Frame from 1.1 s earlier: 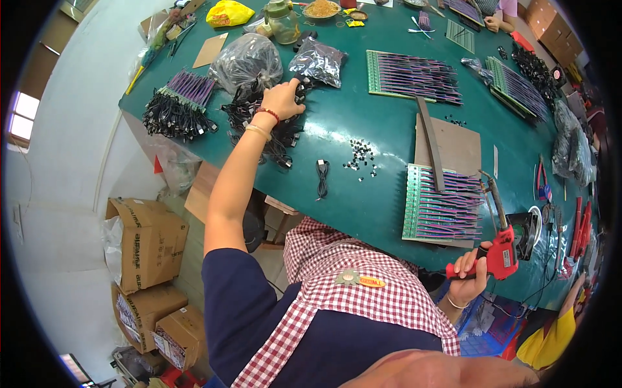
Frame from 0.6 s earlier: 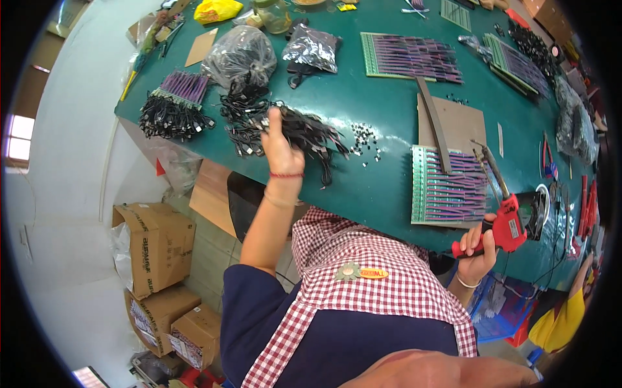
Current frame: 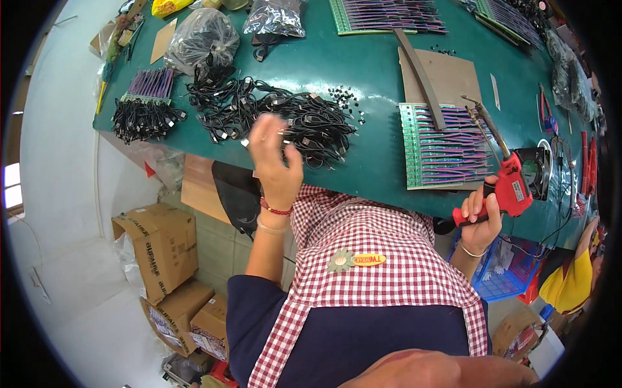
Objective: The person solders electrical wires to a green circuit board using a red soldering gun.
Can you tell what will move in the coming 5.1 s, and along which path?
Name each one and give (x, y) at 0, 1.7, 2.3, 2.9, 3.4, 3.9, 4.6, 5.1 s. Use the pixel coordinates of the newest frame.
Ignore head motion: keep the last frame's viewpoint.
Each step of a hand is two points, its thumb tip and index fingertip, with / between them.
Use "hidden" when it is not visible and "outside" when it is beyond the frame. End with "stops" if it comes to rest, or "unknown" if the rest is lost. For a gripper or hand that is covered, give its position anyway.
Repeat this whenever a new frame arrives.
red soldering gun: (511, 188) (588, 258) (467, 142) (464, 135) (461, 144) (474, 141) (469, 120) (461, 127)
single coiled black USB cable: hidden (392, 180) (413, 167) (412, 155) (412, 156) (412, 159) (411, 152) (407, 148)
left hand: (296, 143)/(278, 124) (419, 146)/(420, 151) (425, 164)/(424, 158) (426, 153)/(422, 159) (428, 158)/(423, 163) (432, 163)/(426, 162) (428, 157)/(425, 153) (422, 146)/(422, 142)

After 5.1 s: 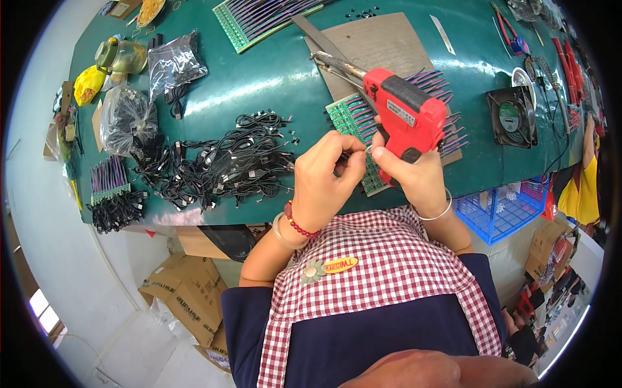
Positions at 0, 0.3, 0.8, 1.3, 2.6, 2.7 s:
red soldering gun: (401, 109) (447, 126) (429, 152) (435, 158) (435, 163) (435, 163)
single coiled black USB cable: (342, 162) (325, 116) (325, 114) (327, 113) hidden hidden
left hand: (358, 153)/(355, 150) (334, 111)/(330, 109) (328, 111)/(326, 110) stops
right hand: (376, 156)/(381, 123) (425, 151)/(423, 131) (410, 176)/(411, 163) (413, 180)/(415, 169) stops

